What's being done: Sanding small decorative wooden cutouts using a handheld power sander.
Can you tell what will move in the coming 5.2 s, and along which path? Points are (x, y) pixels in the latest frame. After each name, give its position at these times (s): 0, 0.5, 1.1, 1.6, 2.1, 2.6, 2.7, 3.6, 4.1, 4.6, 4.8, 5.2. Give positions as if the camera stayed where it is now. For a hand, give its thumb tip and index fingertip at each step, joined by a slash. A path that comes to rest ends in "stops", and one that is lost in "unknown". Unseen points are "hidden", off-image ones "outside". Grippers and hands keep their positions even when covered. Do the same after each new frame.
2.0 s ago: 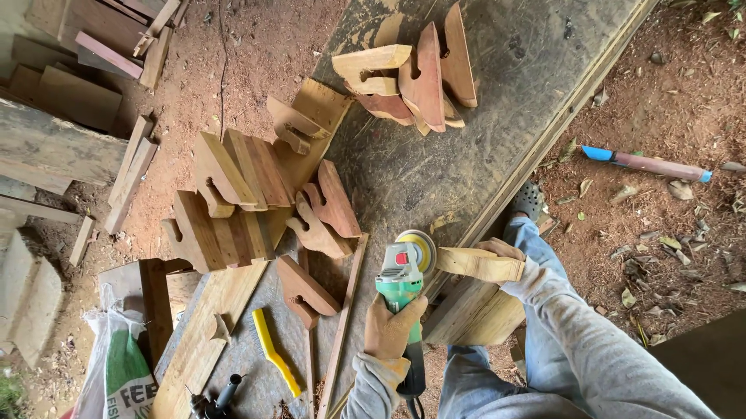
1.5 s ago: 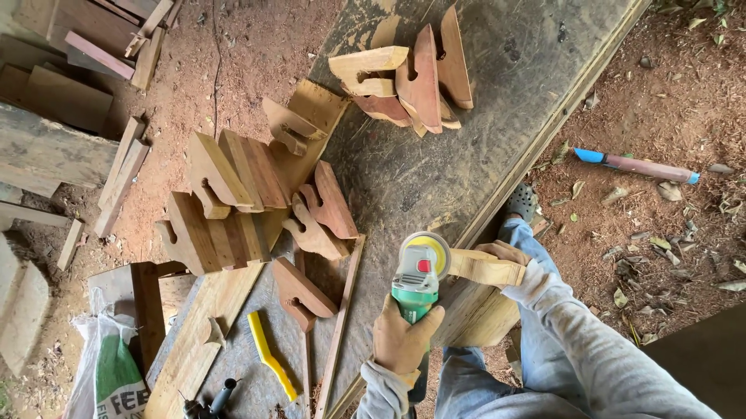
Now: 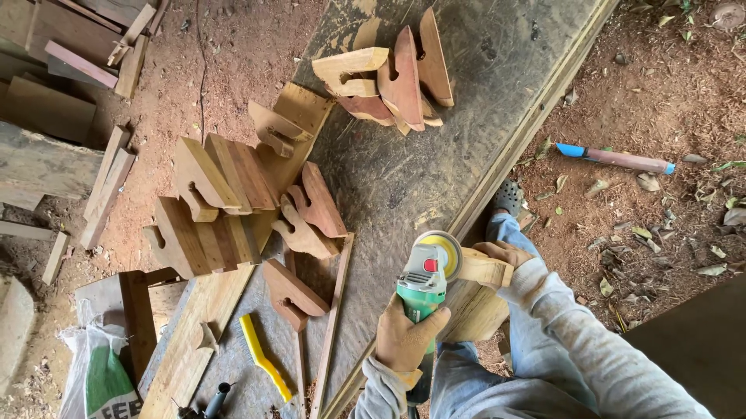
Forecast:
green handheld power sander: (421, 291) (414, 285) (413, 293) (407, 295) (398, 291) (414, 289) (411, 287) (403, 291) (386, 285) (396, 284) (387, 283) (401, 288)
decorative wooden cutout: (481, 268) (475, 266) (477, 265) (472, 263) (467, 262) (475, 266) (475, 265) (470, 263) (466, 260) (473, 261) stops
left hand: (441, 314)/(428, 296) (435, 307)/(412, 289) (434, 317)/(421, 300) (429, 316)/(409, 300) (421, 308)/(395, 299) (435, 313)/(418, 294) (432, 310)/(415, 294) (424, 309)/(403, 297) (411, 302)/(394, 292) (418, 303)/(399, 289) (409, 299)/(395, 291) (420, 308)/(404, 293)

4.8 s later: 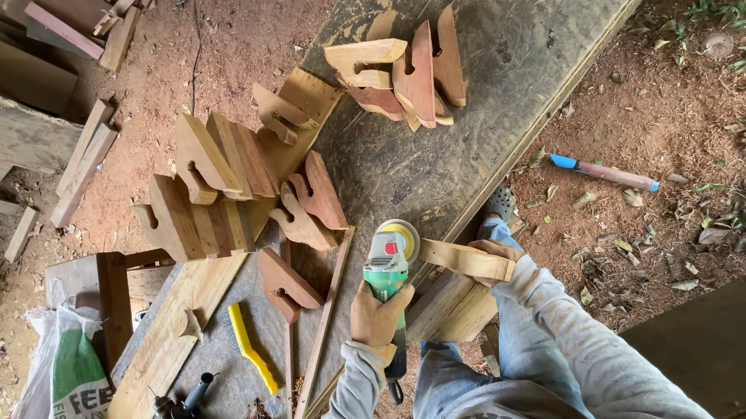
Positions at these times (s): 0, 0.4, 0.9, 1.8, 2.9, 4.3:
green handheld power sander: (385, 274) (399, 280) (371, 303) (393, 304) (428, 269) (425, 262)
decorative wooden cutout: (467, 260) (473, 259) (445, 258) (474, 239) (490, 243) (484, 242)
left hand: (407, 291)/(392, 282) (418, 300)/(401, 285) (394, 317)/(387, 308) (416, 327)/(409, 309) (450, 298)/(438, 279) (447, 288)/(427, 272)
right hand: (470, 269)/(466, 256) (472, 270)/(468, 253) (464, 277)/(451, 265) (464, 255)/(475, 225) (475, 233)/(475, 224) (465, 249)/(461, 230)

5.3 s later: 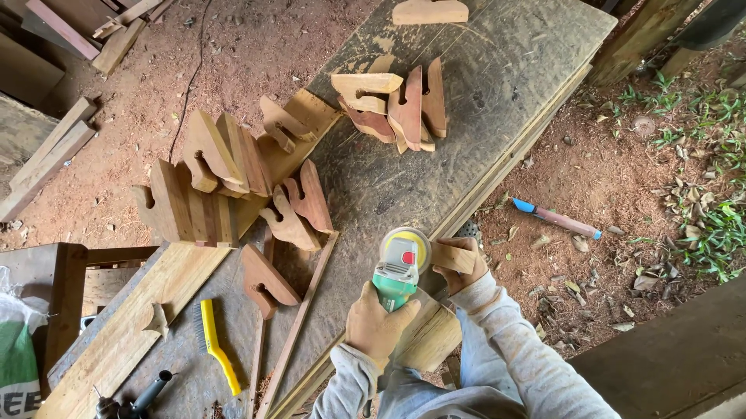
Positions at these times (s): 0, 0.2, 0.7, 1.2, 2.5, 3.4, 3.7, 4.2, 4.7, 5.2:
green handheld power sander: (394, 282) (395, 285) (412, 285) (399, 281) (385, 265) (377, 279) (376, 283) (407, 273) (393, 271) (388, 267)
left hand: (412, 306)/(390, 293) (418, 309)/(398, 295) (433, 314)/(423, 292) (418, 308)/(403, 289) (410, 285)/(397, 281) (395, 293)/(389, 282) (394, 303)/(387, 290) (424, 298)/(414, 281) (421, 286)/(402, 285) (410, 284)/(382, 282)
right hand: (436, 269)/(439, 245) (435, 265)/(432, 254) (444, 259)/(440, 250) (431, 266)/(441, 244) (436, 265)/(441, 244) (451, 279)/(471, 251) (468, 271)/(470, 263) (466, 273)/(464, 261) (464, 280)/(461, 263) (463, 284)/(462, 267)

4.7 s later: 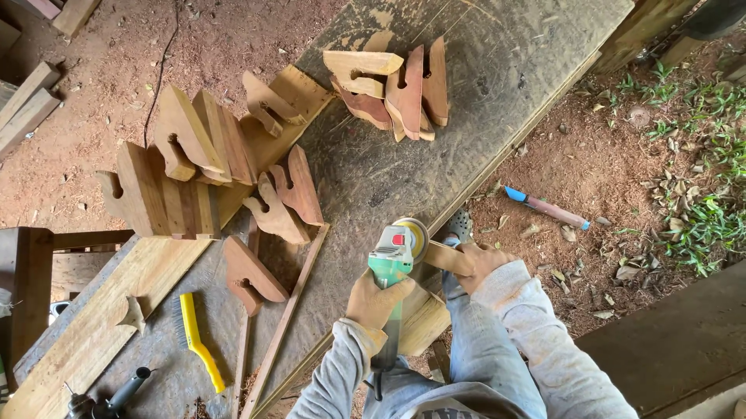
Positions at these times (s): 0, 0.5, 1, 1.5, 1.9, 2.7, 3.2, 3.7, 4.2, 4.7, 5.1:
green handheld power sander: (389, 263) (385, 259) (402, 277) (385, 269) (379, 265) (405, 274) (386, 260) (383, 257) (385, 257) (384, 264) (384, 263)
left hand: (419, 280)/(398, 277) (408, 277)/(378, 274) (420, 301)/(410, 282) (416, 290)/(390, 282) (399, 286)/(368, 281) (421, 300)/(400, 281) (405, 280)/(375, 273) (405, 278)/(375, 271) (406, 277)/(378, 270) (404, 283)/(376, 275) (410, 283)/(384, 274)

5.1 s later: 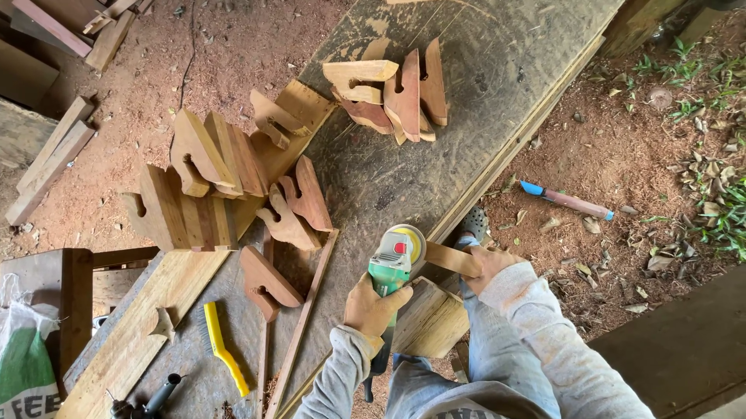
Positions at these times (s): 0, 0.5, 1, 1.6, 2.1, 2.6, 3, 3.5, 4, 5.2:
green handheld power sander: (389, 271) (382, 265) (381, 268) (386, 268) (396, 269) (389, 265) (392, 276) (391, 273) (392, 278) (358, 294)
decorative wooden cutout: (451, 260) (449, 259) (450, 259) (450, 262) (455, 264) (449, 261) (454, 263) (451, 262) (454, 261) (436, 259)
left hand: (415, 289)/(390, 282) (407, 285)/(379, 280) (407, 286)/(381, 279) (410, 287)/(385, 282) (422, 288)/(401, 281) (409, 286)/(379, 281) (416, 296)/(393, 287) (410, 293)/(381, 286) (411, 297)/(382, 291) (380, 313)/(362, 304)

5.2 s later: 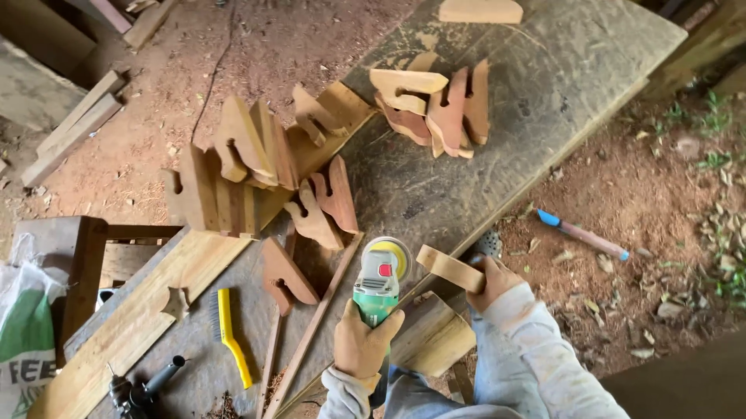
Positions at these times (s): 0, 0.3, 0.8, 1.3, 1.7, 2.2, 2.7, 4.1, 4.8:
green handheld power sander: (375, 296) (392, 295) (393, 287) (413, 300) (399, 295) (402, 295) (396, 293) (385, 272) (398, 284)
left hand: (397, 316)/(379, 306) (411, 317)/(383, 307) (410, 307)/(379, 298) (428, 327)/(403, 304) (410, 317)/(381, 304) (420, 320)/(398, 306) (409, 315)/(378, 300) (401, 295)/(396, 286) (414, 309)/(388, 295)
right hand: (472, 289)/(476, 266) (461, 285)/(453, 256) stops

